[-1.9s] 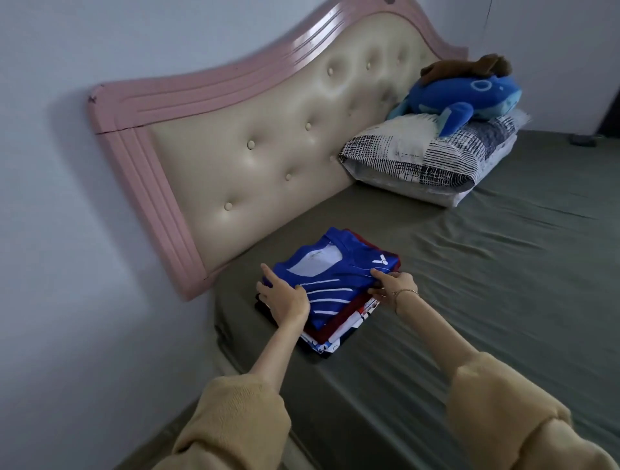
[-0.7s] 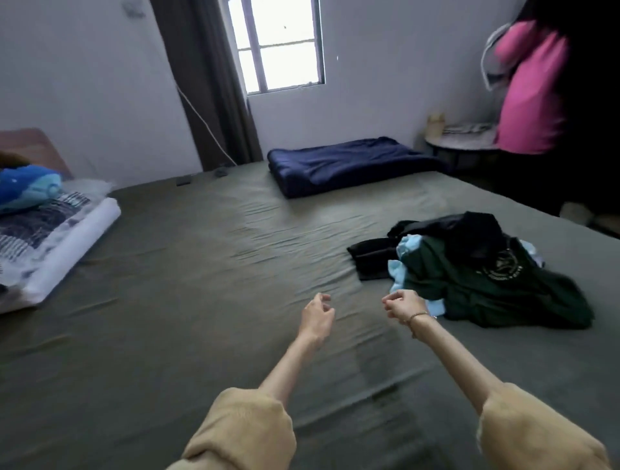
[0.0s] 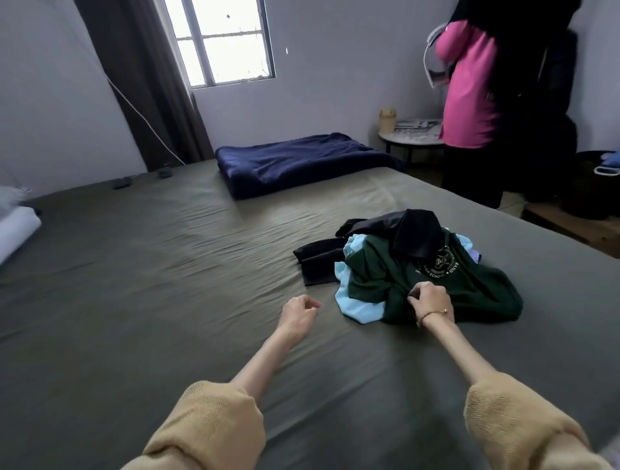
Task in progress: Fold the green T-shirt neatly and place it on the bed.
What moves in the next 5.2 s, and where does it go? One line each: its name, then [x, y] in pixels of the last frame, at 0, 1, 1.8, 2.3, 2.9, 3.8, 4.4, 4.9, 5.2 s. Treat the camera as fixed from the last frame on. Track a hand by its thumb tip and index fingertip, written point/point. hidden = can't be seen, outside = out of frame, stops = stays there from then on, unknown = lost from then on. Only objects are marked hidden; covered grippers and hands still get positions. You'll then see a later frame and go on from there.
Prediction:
dark green T-shirt with white print: [441, 281] [160, 427] outside [112, 456] [25, 457] [71, 448] outside outside outside
left hand: [311, 309]/[318, 305] [40, 436]/[48, 447] outside [117, 469]/[105, 465] outside [17, 444]/[5, 432] outside outside/[87, 464] outside
right hand: [413, 296]/[412, 294] outside [146, 416]/[152, 396] [210, 408]/[204, 383] [231, 300]/[236, 292] [207, 338]/[217, 331] [133, 281]/[153, 290] [163, 390]/[169, 374] [196, 452]/[189, 445]

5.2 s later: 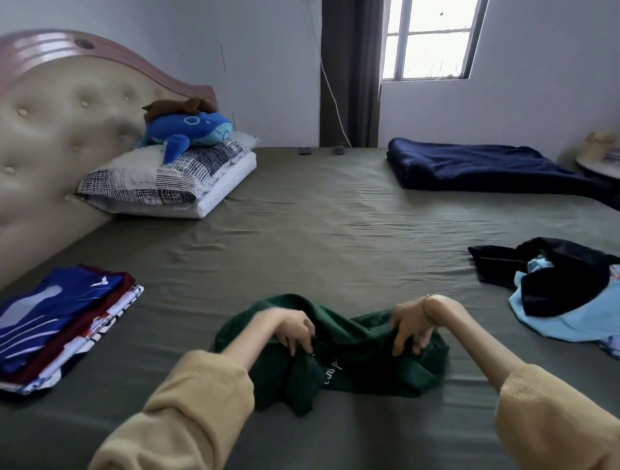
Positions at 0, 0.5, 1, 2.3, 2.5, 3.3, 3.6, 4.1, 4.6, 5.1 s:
dark green T-shirt with white print: [334, 352] [332, 275] [320, 288] [323, 287] [318, 292] [304, 287] [304, 286] [283, 234] [304, 149] [320, 119]
left hand: [306, 349]/[309, 348] [273, 252]/[259, 213] [313, 342]/[310, 302] [255, 292]/[263, 289] [283, 326]/[270, 307] [250, 288]/[250, 284] [254, 269]/[265, 269] [216, 213]/[225, 211] [194, 122]/[198, 122] [226, 77]/[227, 83]
right hand: [396, 353]/[397, 345] [365, 250]/[377, 208] [386, 317]/[415, 310] [404, 292]/[417, 294] [395, 285]/[408, 282] [377, 262]/[377, 261] [345, 254]/[345, 261] [351, 183]/[361, 181] [416, 89]/[427, 96] [404, 55]/[414, 67]

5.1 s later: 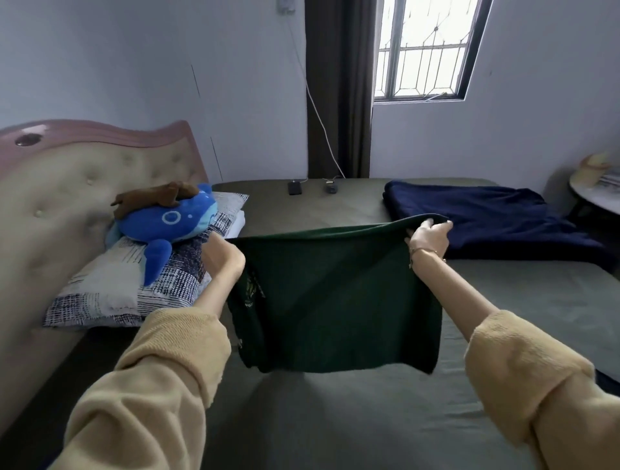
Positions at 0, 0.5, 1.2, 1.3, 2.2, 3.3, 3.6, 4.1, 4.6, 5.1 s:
dark green T-shirt with white print: [334, 298] [316, 295] [346, 461] outside [356, 459] [315, 456] [317, 457] [315, 453] [307, 443] [295, 426]
left hand: [216, 244]/[216, 242] [226, 280]/[230, 278] outside outside outside/[225, 450] outside outside outside outside [197, 418]/[192, 432]
right hand: [430, 219]/[439, 222] [448, 269]/[461, 273] outside outside outside outside outside outside outside [235, 414]/[232, 410]

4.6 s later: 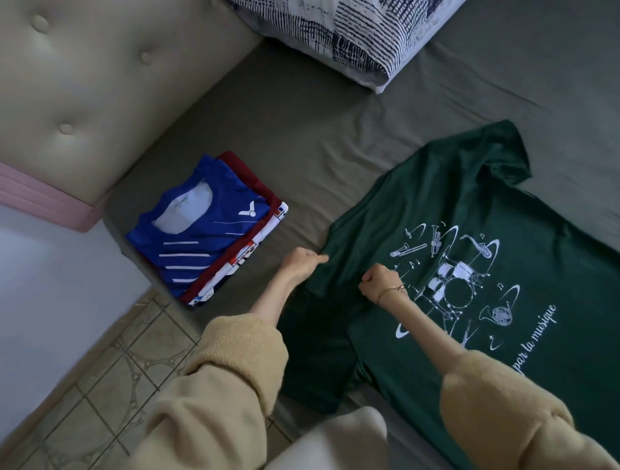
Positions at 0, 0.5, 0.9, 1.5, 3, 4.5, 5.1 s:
dark green T-shirt with white print: [475, 305] [465, 274] [460, 238] [458, 221] [471, 236] [526, 310] [502, 336]
left hand: [329, 257]/[321, 266] [352, 200]/[341, 210] [423, 157]/[410, 158] [425, 148]/[414, 160] [417, 151]/[407, 158] [543, 212]/[542, 193] [520, 316]/[515, 277]
right hand: [364, 285]/[364, 279] [391, 221]/[387, 215] [460, 165]/[466, 154] [486, 124]/[495, 133] [526, 169]/[531, 168] outside outside

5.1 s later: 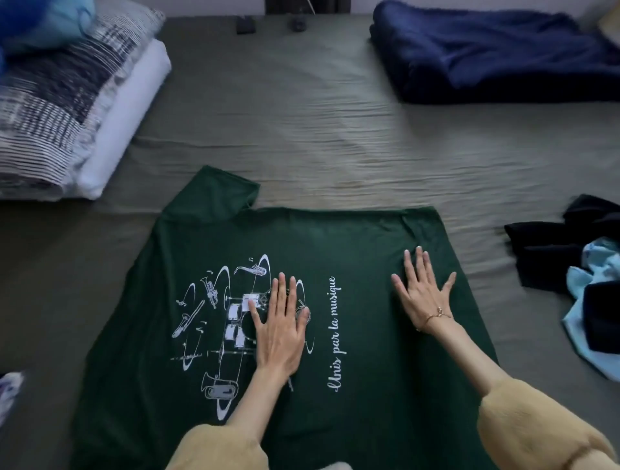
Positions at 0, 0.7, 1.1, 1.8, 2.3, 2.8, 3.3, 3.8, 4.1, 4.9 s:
dark green T-shirt with white print: [305, 334] [299, 366] [305, 329] [306, 341] [301, 376] [300, 443] [299, 415] [305, 348] [308, 315] [303, 307]
left hand: [306, 305]/[290, 275] [307, 363]/[290, 310] [319, 309]/[302, 270] [323, 324]/[304, 283] [330, 417]/[313, 339] outside/[297, 437] outside/[286, 443] [224, 403]/[228, 383] [218, 344]/[220, 332] [246, 315]/[232, 306]
right hand: [395, 274]/[409, 250] [412, 293]/[431, 271] [405, 236]/[415, 216] [397, 266]/[407, 240] [404, 347]/[411, 310] outside/[439, 419] outside/[458, 436] [493, 376]/[488, 362] [484, 327]/[485, 325] [472, 320]/[493, 313]

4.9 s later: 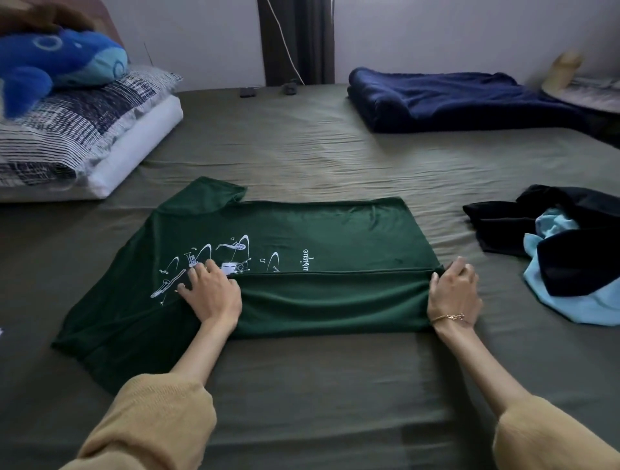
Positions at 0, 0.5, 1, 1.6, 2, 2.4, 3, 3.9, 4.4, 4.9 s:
dark green T-shirt with white print: [276, 269] [276, 271] [272, 275] [262, 269] [264, 269] [250, 269] [258, 271] [260, 270] [256, 273] [265, 272]
left hand: [223, 281]/[211, 273] [268, 281]/[257, 256] [146, 307]/[168, 298] [73, 343]/[88, 324] [79, 322]/[80, 322] [78, 326]/[73, 314] [80, 327]/[78, 321] [77, 326]/[79, 320] [119, 336]/[100, 296] [156, 344]/[179, 288]
right hand: [436, 278]/[455, 270] [373, 295]/[385, 263] [238, 359]/[211, 335] [142, 274]/[159, 270] [161, 238]/[172, 240] [149, 249]/[165, 253] [194, 284]/[166, 282] [204, 291]/[166, 275] [272, 333]/[277, 286] [411, 332]/[373, 282]

